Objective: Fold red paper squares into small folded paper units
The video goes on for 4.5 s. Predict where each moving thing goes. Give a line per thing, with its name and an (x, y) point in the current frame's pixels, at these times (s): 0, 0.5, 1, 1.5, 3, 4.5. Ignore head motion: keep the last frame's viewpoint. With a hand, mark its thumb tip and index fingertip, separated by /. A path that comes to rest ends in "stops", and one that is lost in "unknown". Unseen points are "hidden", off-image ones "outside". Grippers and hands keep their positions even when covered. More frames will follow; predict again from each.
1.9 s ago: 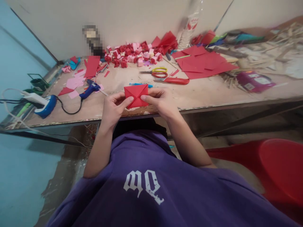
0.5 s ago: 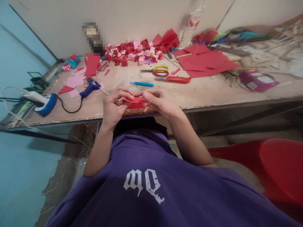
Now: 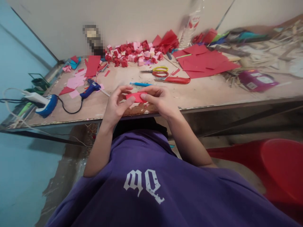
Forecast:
left hand: (137, 99)/(134, 90) (137, 96)/(126, 92) (133, 92)/(130, 96) (136, 91)/(134, 96) (126, 100)/(127, 99) (130, 95)/(127, 103)
right hand: (139, 94)/(138, 92) (140, 94)/(139, 91) (139, 97)/(138, 94) (139, 94)/(137, 89) (136, 101)/(138, 101) (140, 98)/(138, 102)

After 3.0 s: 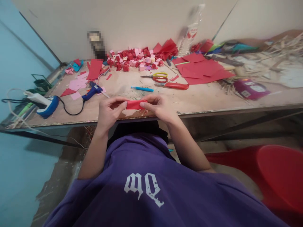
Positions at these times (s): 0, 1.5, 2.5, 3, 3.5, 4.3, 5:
left hand: (128, 103)/(129, 102) (132, 99)/(128, 106) unknown
right hand: (137, 104)/(139, 105) (141, 102)/(139, 105) (140, 99)/(141, 105) (141, 100)/(141, 105) (141, 101)/(141, 106) (139, 102)/(141, 110) (137, 105)/(139, 111)

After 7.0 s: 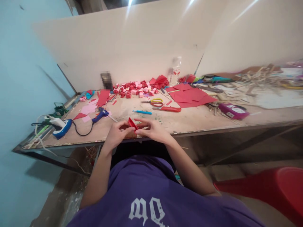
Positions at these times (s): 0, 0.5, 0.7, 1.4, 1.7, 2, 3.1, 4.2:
left hand: (136, 127)/(134, 129) (131, 124)/(130, 124) (132, 126)/(131, 124) (133, 127)/(131, 126) (138, 130)/(135, 124) (135, 129)/(133, 126) stops
right hand: (135, 132)/(131, 119) (137, 127)/(134, 126) (137, 126)/(135, 127) (138, 128)/(136, 127) (138, 127)/(136, 127) (138, 129)/(134, 129) (137, 127)/(136, 126) (135, 127)/(138, 129)

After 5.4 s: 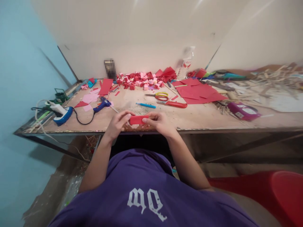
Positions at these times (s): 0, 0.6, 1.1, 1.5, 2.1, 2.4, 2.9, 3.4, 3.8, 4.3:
folded red paper square: (139, 120) (139, 122) (140, 125) (140, 126) (140, 125) (140, 125) (139, 120) (142, 120) stops
left hand: (133, 116)/(135, 118) (138, 119)/(135, 125) (137, 118)/(135, 125) (138, 120)/(137, 126) (137, 119)/(136, 125) (138, 120)/(137, 125) (138, 120)/(136, 120) (139, 125)/(132, 116) (138, 127)/(141, 126) (141, 129)/(141, 124)
right hand: (140, 121)/(142, 122) (140, 120)/(142, 124) (140, 120)/(142, 125) (140, 121)/(140, 126) (140, 121)/(138, 123) (140, 121)/(138, 122) (140, 123)/(136, 116) (144, 113)/(144, 118) (143, 117)/(142, 118) (142, 119)/(141, 118)

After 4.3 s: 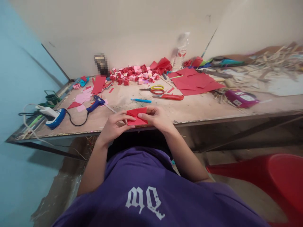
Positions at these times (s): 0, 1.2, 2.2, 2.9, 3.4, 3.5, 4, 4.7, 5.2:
folded red paper square: (137, 117) (131, 108) (132, 110) (131, 109) stops
left hand: (136, 126)/(135, 121) (128, 116)/(129, 114) (128, 114)/(127, 115) (129, 113)/(126, 114) (130, 112)/(127, 114) (130, 112)/(127, 114) (127, 113)/(126, 115) (126, 113)/(125, 116) (125, 113)/(124, 115)

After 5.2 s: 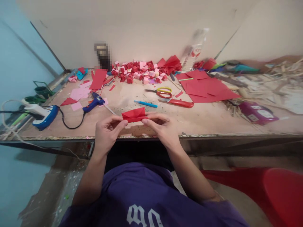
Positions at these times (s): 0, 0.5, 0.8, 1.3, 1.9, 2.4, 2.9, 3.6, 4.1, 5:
left hand: (127, 121)/(125, 122) (131, 122)/(124, 114) (133, 122)/(131, 118) (135, 125)/(133, 120) (132, 122)/(134, 121) (130, 122)/(131, 123) (132, 122)/(127, 119) (131, 122)/(128, 122) (135, 122)/(132, 120) (127, 118)/(128, 121)
right hand: (139, 120)/(143, 120) (139, 120)/(143, 120) (139, 121)/(142, 120) (136, 124)/(138, 120) (136, 123)/(137, 119) (135, 122)/(139, 125) (137, 119)/(139, 124) (138, 118)/(140, 125) (135, 122)/(138, 125) (138, 121)/(144, 120)

